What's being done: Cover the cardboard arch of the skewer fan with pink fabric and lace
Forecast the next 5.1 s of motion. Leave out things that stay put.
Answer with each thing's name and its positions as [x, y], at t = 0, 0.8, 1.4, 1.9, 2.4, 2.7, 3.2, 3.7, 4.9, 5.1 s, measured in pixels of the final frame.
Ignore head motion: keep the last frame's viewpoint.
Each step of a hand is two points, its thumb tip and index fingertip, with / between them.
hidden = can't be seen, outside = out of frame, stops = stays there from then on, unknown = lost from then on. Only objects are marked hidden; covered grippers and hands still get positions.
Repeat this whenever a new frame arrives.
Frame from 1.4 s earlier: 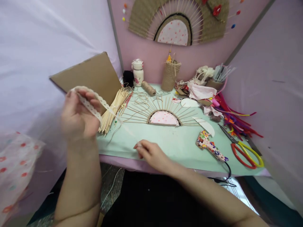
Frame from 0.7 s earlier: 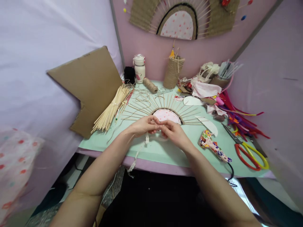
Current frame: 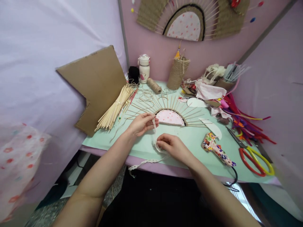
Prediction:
white lace ribbon: [157, 147] [160, 149] [140, 126] [124, 140] [124, 140] [124, 140] [124, 140] [125, 139] stops
left hand: [162, 115]/[160, 116] [162, 123]/[165, 121] [135, 128]/[140, 122] [159, 118]/[160, 116] [157, 119]/[159, 120] [159, 121]/[160, 121] [159, 122]/[161, 121] [159, 120]/[161, 118] [159, 124]/[159, 119] [158, 122]/[158, 121]
right hand: [165, 140]/[164, 142] [169, 124]/[165, 124] [172, 122]/[168, 123] [163, 114]/[162, 115] [169, 118]/[166, 117] [164, 120]/[163, 118] [164, 120]/[164, 118] [165, 120]/[163, 117] [166, 121]/[161, 117] [166, 121]/[161, 116]

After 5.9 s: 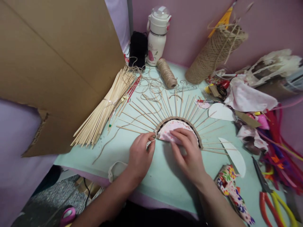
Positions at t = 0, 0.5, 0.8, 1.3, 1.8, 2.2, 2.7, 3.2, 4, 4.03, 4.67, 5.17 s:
colorful patterned glue gun: [232, 190] [232, 190] [233, 189] [191, 151] [180, 139] [177, 141] [177, 142] [178, 142] [180, 143] [180, 143] [180, 145] [180, 147]
right hand: [181, 143]/[176, 133] [233, 196]/[239, 182] [237, 196]/[236, 183] [196, 157]/[201, 171] [187, 146]/[199, 164] [183, 146]/[195, 164] [183, 147]/[195, 167] [183, 147]/[193, 164] [183, 148]/[190, 164] [183, 149]/[190, 165] [182, 150]/[189, 166] [181, 153]/[190, 167]

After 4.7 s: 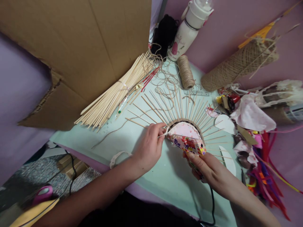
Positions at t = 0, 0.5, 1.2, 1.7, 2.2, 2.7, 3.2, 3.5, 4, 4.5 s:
colorful patterned glue gun: [190, 146] [190, 147] [213, 184] [221, 190] [223, 197] stops
left hand: [167, 135]/[172, 126] [167, 134]/[172, 126] [167, 134]/[172, 128] [169, 137]/[176, 133] [170, 139]/[178, 134] [169, 140]/[178, 134] [169, 141]/[175, 135] [170, 141]/[176, 136] [171, 144]/[176, 133] [169, 143]/[173, 128]
right hand: [192, 151]/[192, 167] [193, 154]/[193, 168] [220, 191]/[225, 175] [228, 197]/[239, 178] [179, 140]/[174, 130] [178, 140]/[173, 131] stops

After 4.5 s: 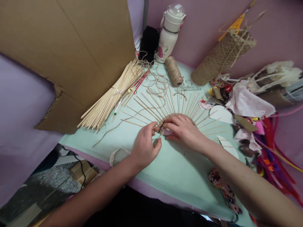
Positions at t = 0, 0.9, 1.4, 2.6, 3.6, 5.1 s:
white lace ribbon: [115, 152] [115, 152] [116, 152] [118, 152] [116, 151] [169, 133]
left hand: [163, 138]/[164, 123] [162, 128]/[163, 125] [160, 126]/[162, 111] [164, 132]/[169, 119] [168, 137]/[169, 132] [195, 162]/[184, 134]
right hand: [172, 134]/[168, 128] [173, 135]/[168, 125] [173, 137]/[169, 123] [188, 134]/[183, 125] [202, 141]/[199, 122] [195, 138]/[194, 124]

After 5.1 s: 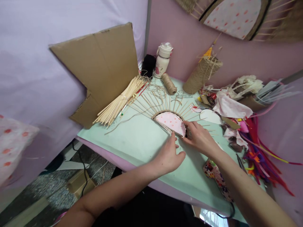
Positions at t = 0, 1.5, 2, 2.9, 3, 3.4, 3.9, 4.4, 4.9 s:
white lace ribbon: [167, 131] [171, 160] [169, 159] [166, 153] [166, 153] [166, 151] stops
left hand: [189, 152]/[180, 131] [161, 121]/[166, 105] [162, 122]/[167, 105] [164, 120]/[168, 106] stops
right hand: [190, 135]/[188, 123] [185, 137]/[188, 132] [183, 146]/[182, 150] [191, 140]/[188, 138] [192, 140]/[188, 136] [191, 140]/[188, 137] [189, 139]/[185, 136] [193, 138]/[189, 137] [193, 137]/[190, 133]

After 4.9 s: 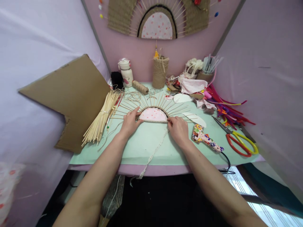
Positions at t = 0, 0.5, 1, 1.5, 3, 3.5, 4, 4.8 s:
white lace ribbon: [160, 143] [159, 141] [160, 144] [159, 144] [160, 144] [161, 144] [160, 143] [151, 140]
left hand: [148, 119]/[145, 107] [149, 120]/[144, 106] [158, 121]/[155, 103] [158, 121]/[154, 104] [159, 122]/[154, 101] [154, 122]/[151, 101] [141, 114]/[136, 105] [143, 126]/[142, 122]
right hand: [176, 121]/[173, 120] [176, 120]/[173, 121] [176, 121]/[173, 120] [171, 121]/[171, 114] [171, 119]/[171, 112] [172, 120]/[171, 113] [175, 123]/[176, 119] [176, 140]/[176, 132]

